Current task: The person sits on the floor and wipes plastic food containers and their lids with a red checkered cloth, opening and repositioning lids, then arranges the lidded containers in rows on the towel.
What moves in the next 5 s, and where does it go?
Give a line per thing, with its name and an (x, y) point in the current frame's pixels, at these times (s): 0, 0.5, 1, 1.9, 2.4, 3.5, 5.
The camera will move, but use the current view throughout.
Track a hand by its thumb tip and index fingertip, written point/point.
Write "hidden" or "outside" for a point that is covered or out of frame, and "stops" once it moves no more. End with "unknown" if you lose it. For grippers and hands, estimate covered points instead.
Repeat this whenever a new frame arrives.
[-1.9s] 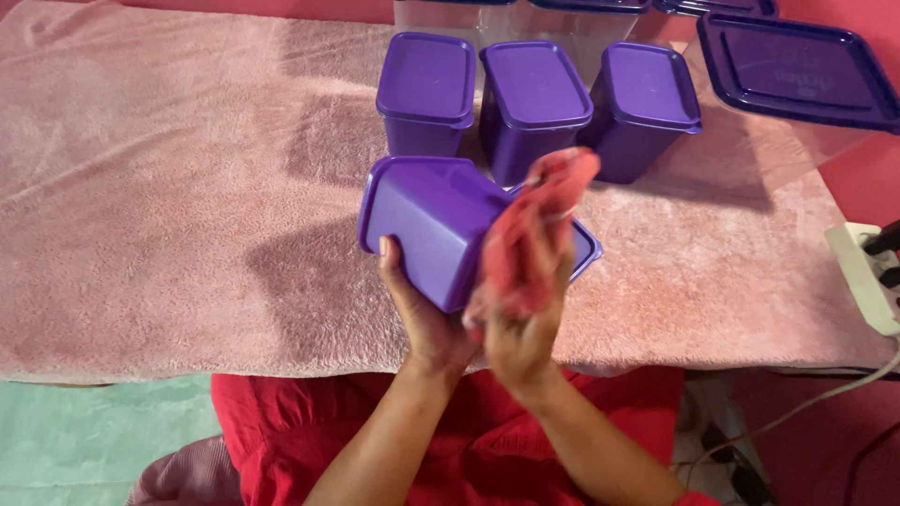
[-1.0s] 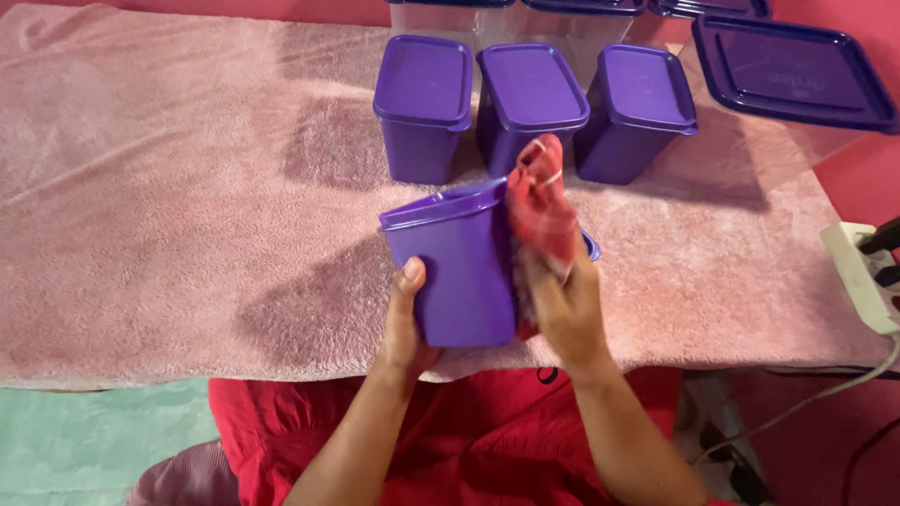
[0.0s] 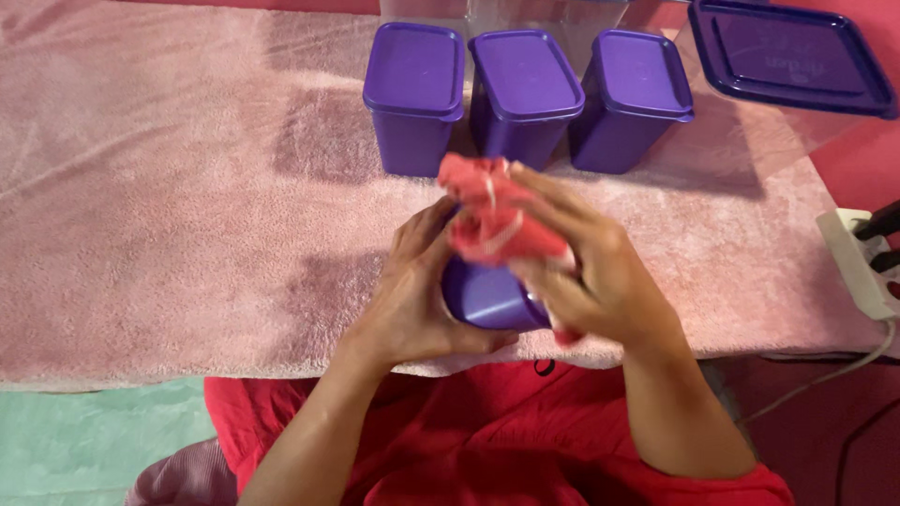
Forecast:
purple plastic container: (489, 285) (496, 273) (489, 257) (479, 247) (489, 248) (465, 245) (440, 229)
red checkered cloth: (499, 225) (508, 180) (574, 257) (528, 266) hidden (497, 234) (534, 180)
left hand: (503, 344)/(473, 197) (499, 341)/(467, 196) (502, 340)/(462, 181) (476, 319)/(467, 213) (486, 314)/(483, 210) (491, 308)/(443, 183) (477, 270)/(408, 204)
right hand: (519, 240)/(502, 208) (517, 209)/(502, 177) (574, 273)/(555, 254) (522, 296)/(500, 229) (483, 295)/(473, 250) (512, 271)/(506, 214) (536, 207)/(521, 189)

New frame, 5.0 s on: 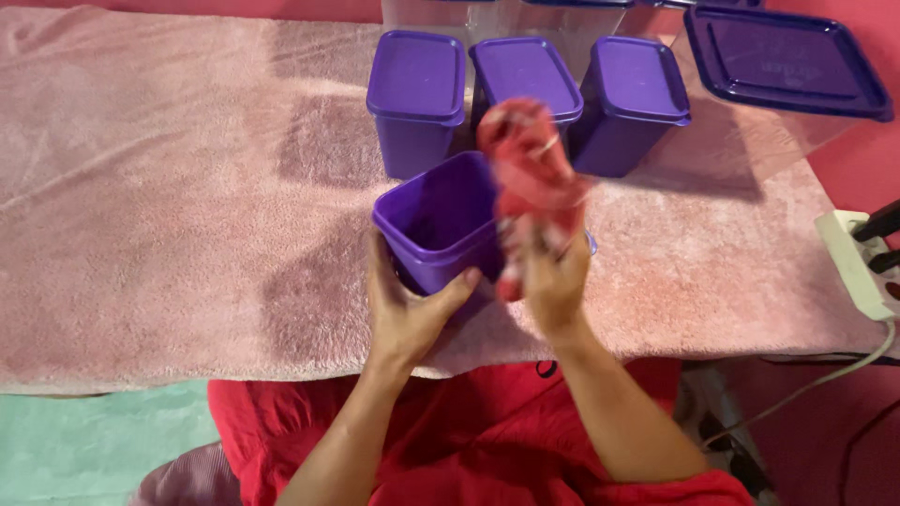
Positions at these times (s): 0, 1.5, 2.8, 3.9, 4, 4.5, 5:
purple plastic container: (440, 232) (456, 253) (427, 188) (479, 238) (496, 244) (498, 247) (504, 262)
red checkered cloth: (532, 183) (552, 228) (506, 275) (490, 217) (494, 225) (517, 267) (516, 154)
left hand: (477, 272)/(409, 207) (453, 281)/(426, 232) (423, 248)/(380, 205) (493, 314)/(461, 195) (493, 313)/(469, 196) (490, 329)/(472, 203) (502, 319)/(476, 204)
right hand: (534, 209)/(519, 192) (542, 257)/(524, 241) (481, 286)/(486, 248) (523, 246)/(488, 232) (490, 252)/(473, 242) (514, 284)/(518, 281) (516, 167)/(519, 132)

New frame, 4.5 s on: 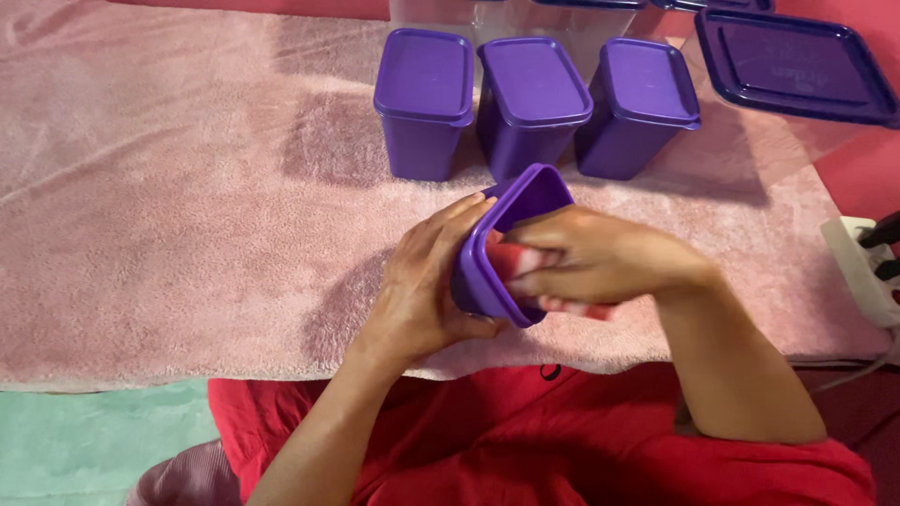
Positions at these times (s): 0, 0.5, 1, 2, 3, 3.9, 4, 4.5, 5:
purple plastic container: (506, 246) (515, 262) (517, 257) (498, 274) (420, 204) stops
purple container lid: (574, 222) (574, 222) (574, 222) (574, 222) (574, 222) (548, 217) (559, 221) (542, 229) (531, 237)
red checkered cloth: (527, 267) (536, 152) (546, 150) (511, 201) (616, 221) (623, 222) (644, 221) (581, 208) (557, 248)
left hand: (500, 329)/(485, 202) (512, 319)/(488, 203) (519, 333)/(488, 210) (515, 308)/(464, 169) (439, 254)/(317, 177) (548, 231)/(538, 214) (541, 232)/(534, 214) (538, 261)/(540, 222) (519, 283)/(514, 235)
right hand: (525, 284)/(528, 281) (530, 166)/(533, 130) (542, 166)/(539, 141) (533, 243)/(530, 194) (619, 218)/(631, 190) (623, 221)/(626, 192) (639, 228)/(638, 200) (561, 243)/(571, 197) (531, 258)/(548, 221)

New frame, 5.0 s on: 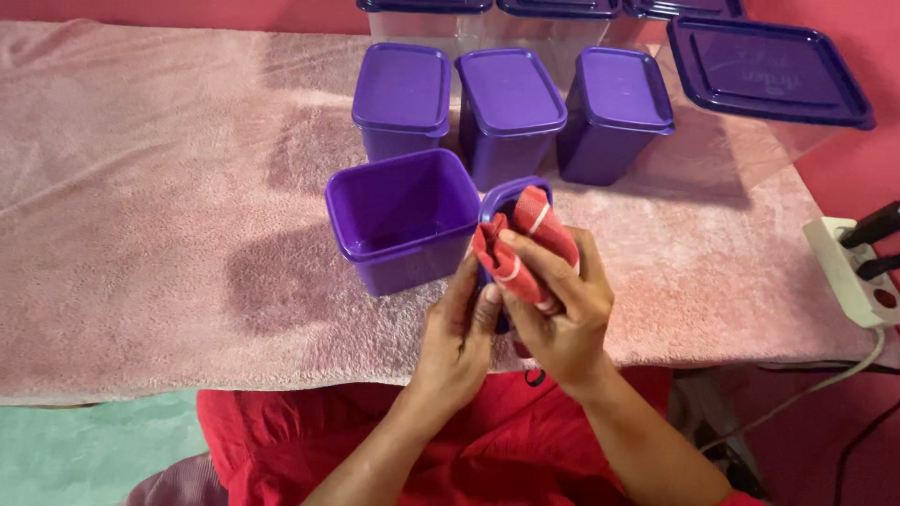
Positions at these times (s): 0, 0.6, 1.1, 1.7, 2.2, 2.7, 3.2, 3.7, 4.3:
purple container lid: (509, 239) (502, 250) (503, 247) (526, 247) (523, 226) (508, 238) (508, 226) (492, 188) (404, 184)
red checkered cloth: (527, 250) (552, 205) (559, 210) (609, 242) (524, 294) (554, 276) (582, 238) (509, 270) (509, 270)
left hand: (496, 285)/(492, 237) (493, 285)/(489, 234) (485, 288)/(480, 234) (482, 270)/(483, 222) (476, 233)/(484, 183) (509, 281)/(500, 219) (481, 274)/(478, 217) (418, 240)/(476, 190) (333, 186)/(324, 167)
right hand: (508, 261)/(522, 223) (534, 208)/(545, 170) (543, 220)/(556, 183) (582, 244)/(594, 189) (506, 354)/(510, 297) (541, 252)/(535, 204) (580, 227)/(591, 179) (556, 151)/(538, 120) (469, 171)/(458, 136)

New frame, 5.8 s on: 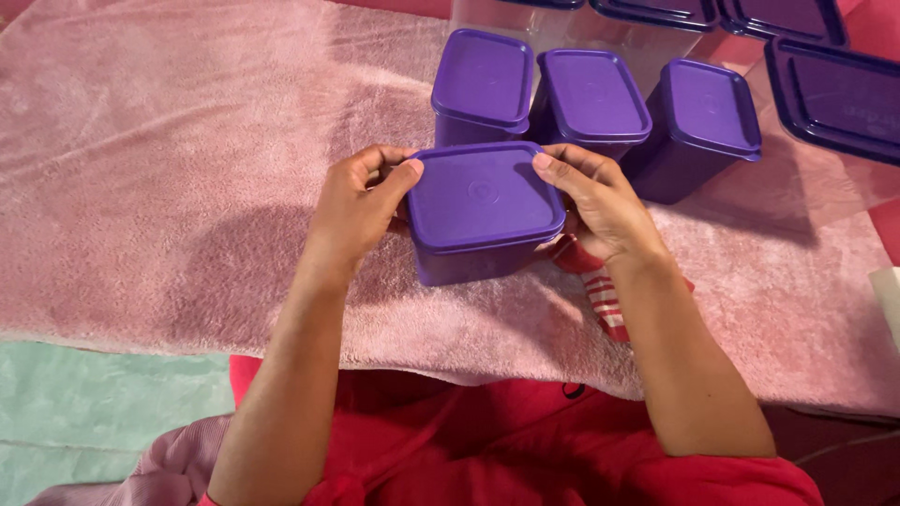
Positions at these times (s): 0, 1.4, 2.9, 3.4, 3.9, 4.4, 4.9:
purple plastic container: (485, 236) (481, 233) (359, 87) stops
purple container lid: (485, 194) (482, 194) (357, 38) stops
red checkered cloth: (609, 292) (609, 292) (609, 292) (609, 292) (664, 243) (657, 253) (703, 280)
purple plastic container: (478, 118) (478, 118) (473, 153) (498, 224) (518, 248) stops
purple container lid: (484, 77) (484, 77) (482, 102) (513, 187) (524, 193) (537, 195) (537, 193)
left hand: (414, 163)/(422, 160) (471, 281)/(411, 152) (450, 193)/(354, 125) (516, 273)/(436, 184) (529, 271)/(463, 188) (537, 273)/(473, 186) (549, 278)/(483, 195)
right hand: (542, 156)/(531, 156) (558, 208)/(562, 236) (496, 160)/(497, 138) (555, 244)/(565, 215) (666, 260)/(660, 206) (618, 246)/(632, 203) (549, 269)/(571, 221)

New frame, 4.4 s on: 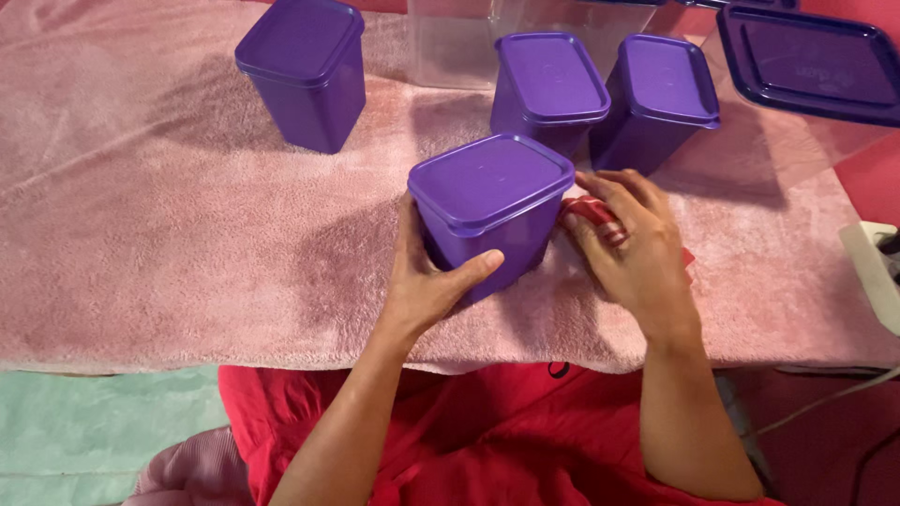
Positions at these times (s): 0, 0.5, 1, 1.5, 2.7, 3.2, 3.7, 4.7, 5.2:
red checkered cloth: (605, 225) (640, 245) (640, 245) (640, 245) (649, 228) (569, 199) (529, 181) (503, 197) (471, 209)
purple plastic container: (492, 236) (484, 234) (491, 237) (485, 217) (466, 220) (461, 220) (458, 220) (456, 204) (475, 201)
purple container lid: (491, 180) (488, 177) (510, 190) (665, 130) (590, 202) stops
left hand: (497, 256)/(429, 176) (508, 261)/(438, 184) (512, 276)/(462, 195) (494, 283)/(420, 193) (476, 259)/(404, 195) (484, 257)/(407, 189) (489, 272)/(414, 194) (501, 279)/(442, 193) (509, 282)/(445, 200)
right hand: (575, 223)/(586, 180) (503, 251)/(519, 201) (470, 257)/(487, 222) (724, 121)/(713, 127) (649, 240)/(649, 189) (571, 237)/(572, 174) (504, 214)/(522, 164) (470, 241)/(495, 186) (462, 251)/(461, 210)

